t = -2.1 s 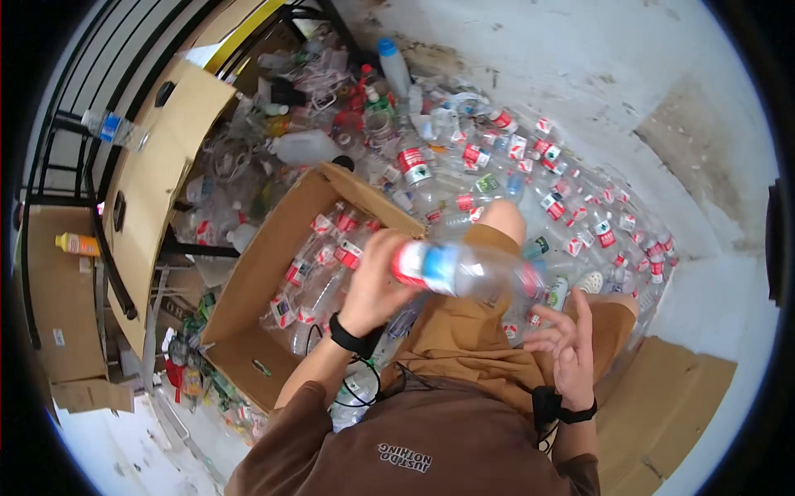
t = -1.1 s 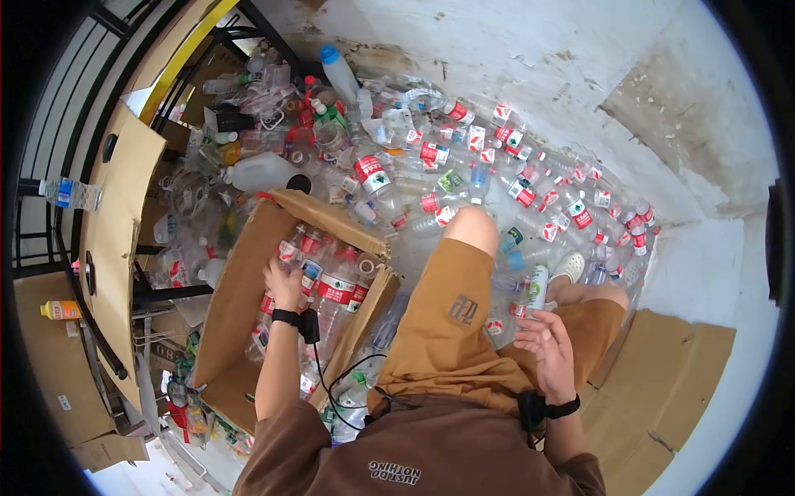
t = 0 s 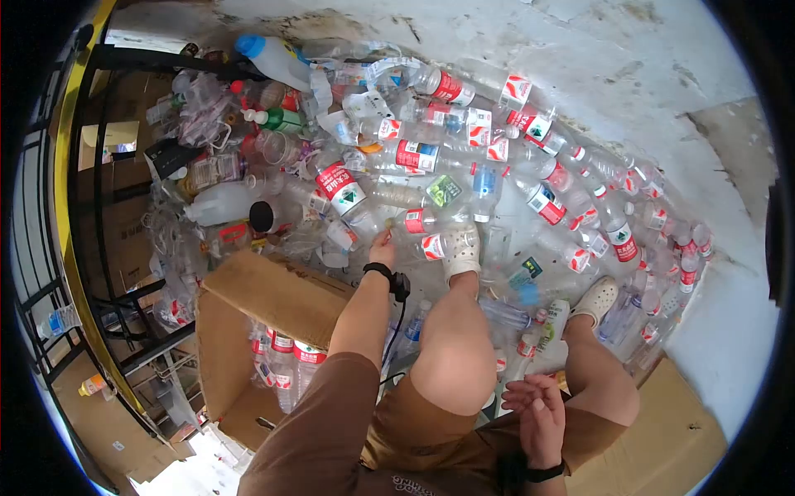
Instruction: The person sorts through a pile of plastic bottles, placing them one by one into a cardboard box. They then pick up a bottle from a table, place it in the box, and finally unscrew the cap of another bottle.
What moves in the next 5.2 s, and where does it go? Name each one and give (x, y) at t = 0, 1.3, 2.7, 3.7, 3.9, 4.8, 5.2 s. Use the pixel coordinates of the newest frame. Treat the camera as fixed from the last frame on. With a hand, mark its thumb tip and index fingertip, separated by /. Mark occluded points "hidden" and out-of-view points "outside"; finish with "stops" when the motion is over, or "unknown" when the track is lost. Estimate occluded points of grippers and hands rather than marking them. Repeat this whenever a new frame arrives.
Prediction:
large clear bottle with red label and red cap: (347, 197) (224, 349) (259, 379) stops
small clear bottle with red and white label: (420, 249) (420, 249) (420, 249) (448, 244) (449, 242) (212, 398) (277, 400)
left hand: (389, 243)/(386, 229) (195, 443)/(189, 427) (253, 372)/(236, 360) (435, 260)/(432, 235) (439, 262)/(432, 236) (225, 410)/(202, 402) (281, 419)/(263, 409)
right hand: (537, 399)/(531, 377) (512, 424)/(513, 405) (507, 412)/(509, 395) (515, 400)/(516, 381) (512, 399)/(514, 381) (501, 412)/(503, 395) (499, 408)/(500, 392)

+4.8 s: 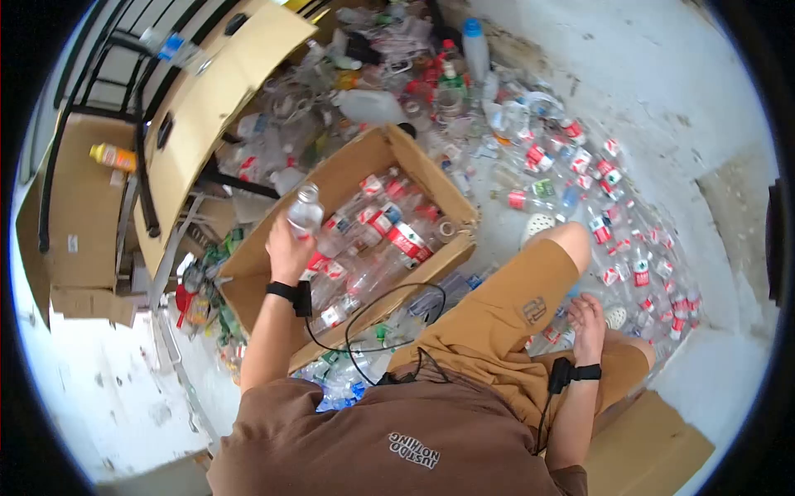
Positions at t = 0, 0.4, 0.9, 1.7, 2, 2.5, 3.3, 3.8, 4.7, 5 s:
small clear bottle with red and white label: (302, 217) (326, 282) (338, 279) hidden hidden hidden hidden hidden hidden hidden
slim clear plastic container: hidden hidden hidden hidden hidden hidden (639, 388) (624, 382) (500, 460) (451, 461)
left hand: (312, 234)/(293, 211) (318, 302)/(305, 282) (335, 315)/(319, 290) (507, 229)/(516, 216) (563, 258)/(568, 249) (576, 233)/(576, 231) (615, 243)/(611, 242) (614, 238)/(613, 241) (580, 236)/(581, 236) (578, 236)/(581, 237)
right hand: (583, 303)/(582, 296) (581, 302)/(579, 295) (581, 307)/(581, 299) (611, 340)/(615, 325) (612, 443)/(615, 436) (550, 407)/(547, 405) (629, 386)/(638, 398) (616, 377)/(615, 388) (475, 463)/(480, 470) (431, 464)/(440, 473)

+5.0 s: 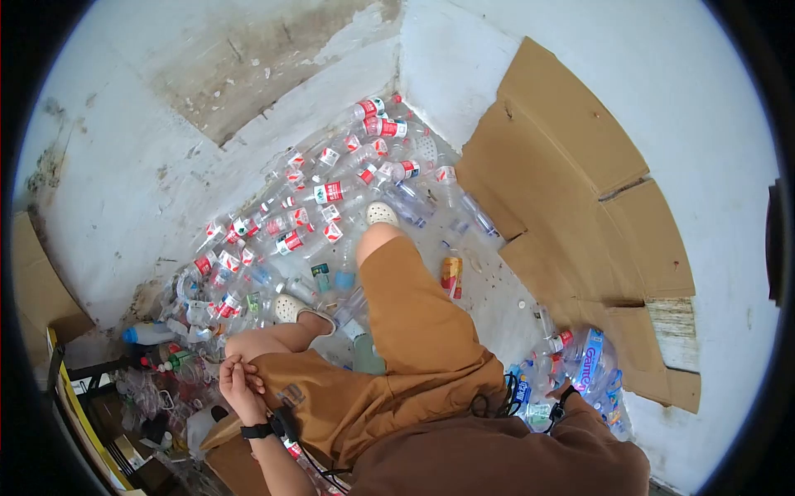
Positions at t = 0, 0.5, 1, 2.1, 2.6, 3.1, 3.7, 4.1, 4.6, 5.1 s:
uncapped clear bottle with red and white label: (447, 181) (447, 181) (447, 181) (439, 190) (272, 341) (226, 478) (257, 460) (250, 451) hidden hidden
slim clear plastic container: (542, 370) (472, 256) (471, 296) hidden hidden hidden hidden hidden hidden hidden
left hand: (235, 363)/(237, 356) (234, 356)/(237, 352) (228, 337)/(232, 333) (234, 346)/(238, 341) (245, 420)/(233, 380) (247, 480)/(227, 478) (271, 462)/(259, 465) (255, 448)/(239, 454) (230, 384)/(222, 368) (226, 337)/(226, 332)
right hand: (543, 391)/(557, 376) (480, 262)/(486, 251) (440, 207)/(443, 194) (442, 217)/(445, 207) (332, 380)/(310, 355) (277, 423)/(262, 398) (317, 381)/(303, 363) (326, 366)/(311, 351) (364, 234)/(355, 224) (410, 178)/(418, 171)

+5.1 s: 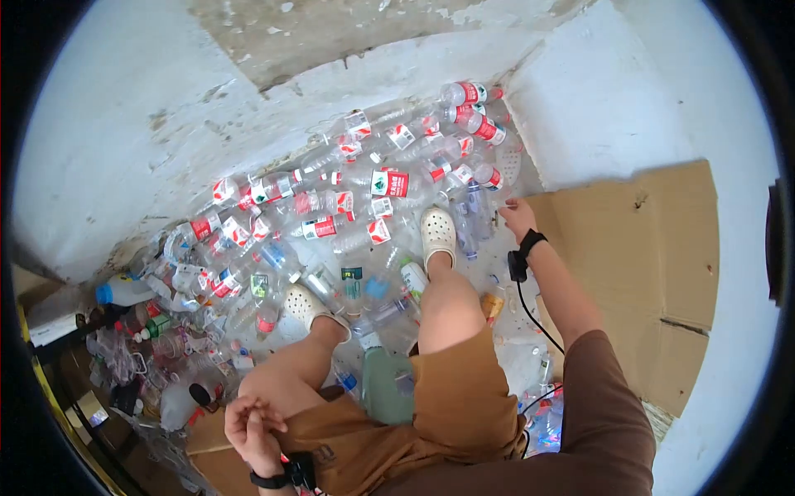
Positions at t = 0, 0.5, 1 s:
clear bottle with red, white and blue label: (486, 175) (486, 175) (511, 188)
left hand: (254, 411)/(252, 401) (249, 386)/(251, 374) (258, 410)/(257, 400)
right hand: (500, 209)/(506, 201) (482, 182)/(481, 156) (520, 199)/(534, 186)

